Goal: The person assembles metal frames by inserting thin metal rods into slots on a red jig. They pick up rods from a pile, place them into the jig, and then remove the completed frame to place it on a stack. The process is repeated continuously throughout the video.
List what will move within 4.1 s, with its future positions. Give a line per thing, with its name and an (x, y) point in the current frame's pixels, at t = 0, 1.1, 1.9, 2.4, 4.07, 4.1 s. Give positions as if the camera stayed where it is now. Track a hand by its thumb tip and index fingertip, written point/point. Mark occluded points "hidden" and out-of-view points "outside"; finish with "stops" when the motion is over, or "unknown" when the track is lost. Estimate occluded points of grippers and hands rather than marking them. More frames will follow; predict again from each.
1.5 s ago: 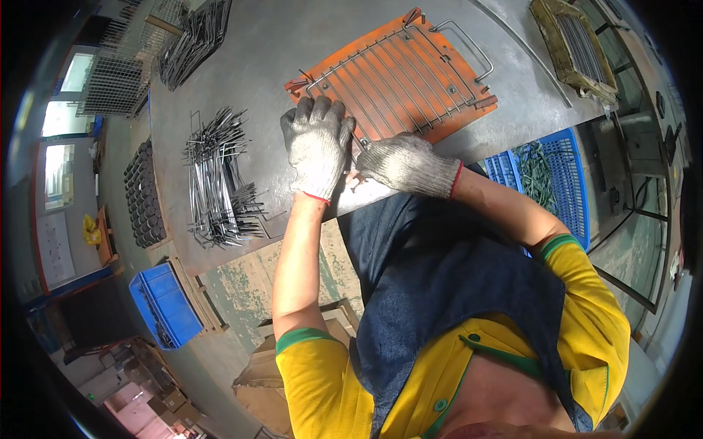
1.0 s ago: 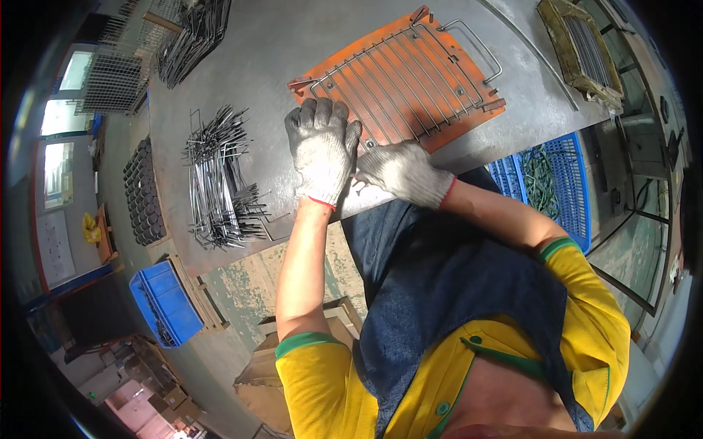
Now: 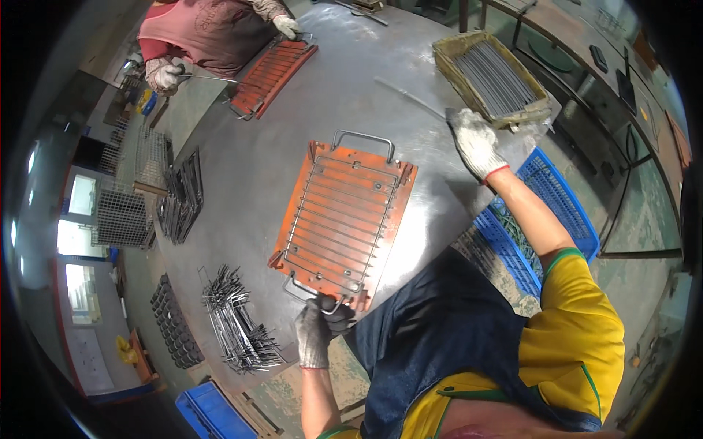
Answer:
red jig with wire rack frame: (344, 223) (312, 31) stops
red jig with wire rack frame: (271, 77) (271, 77) (271, 77) (271, 77) (254, 181) (257, 181)
left hand: (307, 294)/(327, 301) (325, 200)/(330, 196) (303, 241)/(295, 233) (305, 239)/(295, 232) (249, 220)/(258, 206) (254, 226)/(263, 213)
right hand: (459, 126)/(454, 113) (413, 163)/(418, 160) (403, 156)/(406, 152) (403, 156)/(407, 152) (397, 153)/(402, 150) (401, 146)/(405, 144)

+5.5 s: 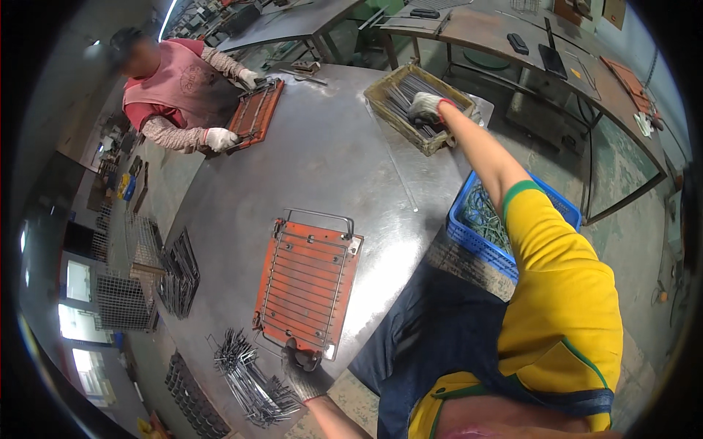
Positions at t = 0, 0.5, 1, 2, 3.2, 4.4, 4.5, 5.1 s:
bundle of straight metal rods: (417, 104) (413, 95) (399, 118) (399, 116) (320, 285) (340, 305) (315, 294) (304, 259)
left hand: (280, 357)/(289, 348) (278, 345)/(288, 338) (274, 347)/(284, 338) (269, 342)/(280, 338) (324, 291)/(319, 274) (330, 298)/(334, 292) (311, 282)/(322, 278) (304, 253)/(313, 252)
right hand: (408, 122)/(410, 121) (400, 104)/(402, 109) (400, 120)/(399, 119) (403, 122)/(403, 120) (344, 302)/(345, 300) (358, 310)/(356, 306) (349, 307)/(349, 307) (321, 276)/(320, 284)

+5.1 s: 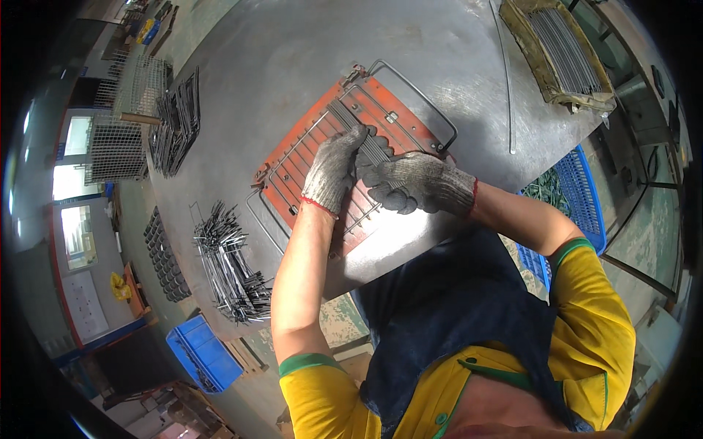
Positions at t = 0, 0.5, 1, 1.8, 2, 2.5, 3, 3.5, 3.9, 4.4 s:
bundle of straight metal rods: (360, 135) (362, 134) (366, 141) (357, 157) (353, 162) (345, 170) stops
left hand: (363, 128)/(374, 130) (370, 135)/(355, 150) (371, 132)/(363, 113) (374, 155)/(365, 127) (362, 161)/(352, 132) (349, 191)/(340, 164) (347, 193)/(333, 163) (342, 194)/(320, 164) stops
right hand: (376, 167)/(367, 176) (382, 187)/(366, 179) (386, 188)/(379, 179) (420, 112)/(415, 84) (423, 108)/(416, 80) (421, 107)/(416, 82) (429, 113)/(424, 102) (425, 118)/(420, 93) (424, 110)/(416, 81) (431, 107)/(422, 81)

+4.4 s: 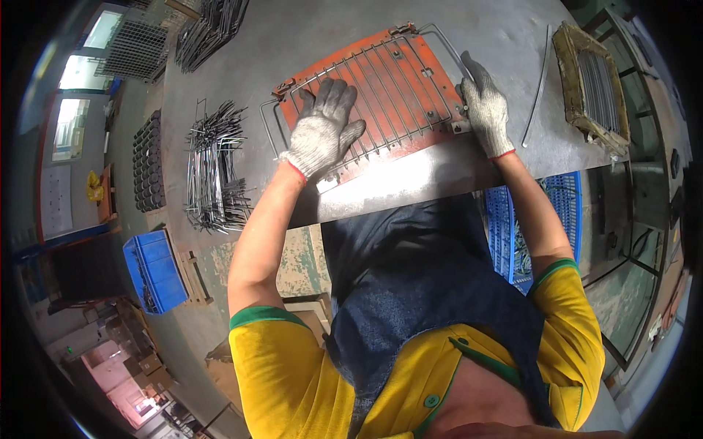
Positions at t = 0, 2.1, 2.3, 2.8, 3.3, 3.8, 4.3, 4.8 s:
left hand: (360, 124)/(350, 90) (324, 118)/(318, 104) (320, 118)/(316, 100) (322, 118)/(322, 101) (334, 117)/(326, 102) (380, 90)/(369, 68) (378, 80)/(364, 56) (380, 79)/(369, 60)
right hand: (464, 83)/(464, 60) (366, 134)/(364, 127) (350, 136)/(350, 134) (343, 140)/(345, 132) (438, 60)/(435, 36) (464, 73)/(464, 56) (458, 84)/(458, 66) (459, 79)/(462, 56)

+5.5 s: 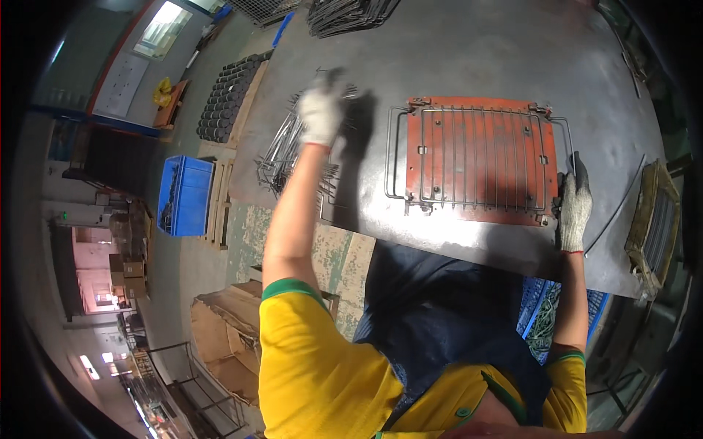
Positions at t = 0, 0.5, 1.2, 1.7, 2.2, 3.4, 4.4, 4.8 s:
U-shaped bent metal wire: hidden hidden (298, 133) (275, 89) (526, 141) (538, 161) (545, 156) (545, 156)
left hand: (347, 85)/(337, 77) (295, 124)/(292, 128) (306, 111)/(299, 112) (280, 88)/(283, 88) (532, 179)/(531, 182) (540, 175)/(539, 153) (302, 128)/(295, 127) (296, 123)/(292, 123)
right hand: (572, 175)/(577, 159) (580, 179)/(584, 163) (578, 178)/(583, 162) (573, 179)/(581, 162) (551, 205)/(537, 200) (549, 205)/(576, 185) (574, 206)/(577, 192) (573, 203)/(578, 189)

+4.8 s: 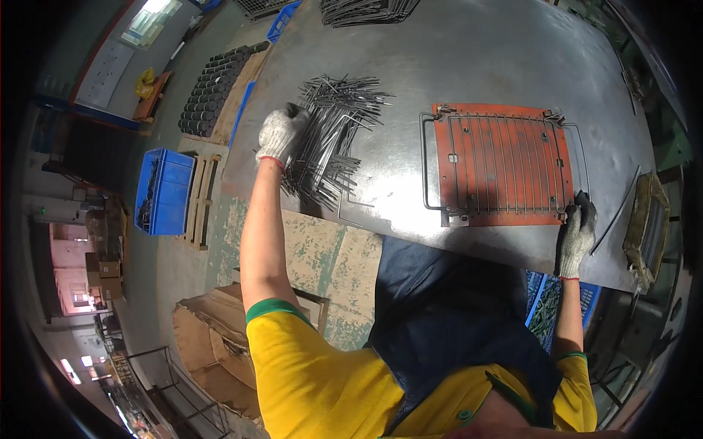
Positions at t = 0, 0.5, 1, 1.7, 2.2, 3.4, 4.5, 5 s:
red jig with wire rack frame: (502, 164) (502, 164) (502, 164) (502, 164) (502, 164) (547, 152) (594, 92) (594, 92)
bundle of straight metal rods: (502, 164) (502, 164) (502, 164) (502, 164) (502, 164) (547, 152) (594, 92) (594, 92)
U-shaped bent metal wire: (559, 161) (559, 161) (559, 161) (559, 161) (559, 161) (593, 140) (605, 70) (605, 70)
U-shaped bent metal wire: (294, 140) (295, 141) (405, 121) (457, 160) (457, 160) (510, 167) (586, 112) (586, 112)
left hand: (308, 114)/(300, 115) (312, 119)/(301, 117) (392, 84)/(394, 89) (471, 159)/(464, 142) (466, 164)/(464, 143) (486, 182)/(485, 204) (452, 133)/(448, 118) (454, 122)/(447, 108)
right hand: (578, 207)/(582, 195) (577, 208)/(581, 196) (595, 215)/(598, 201) (458, 218)/(458, 211) (450, 220)/(453, 207) (548, 241)/(557, 229) (548, 176)/(551, 177) (551, 172)/(554, 168)

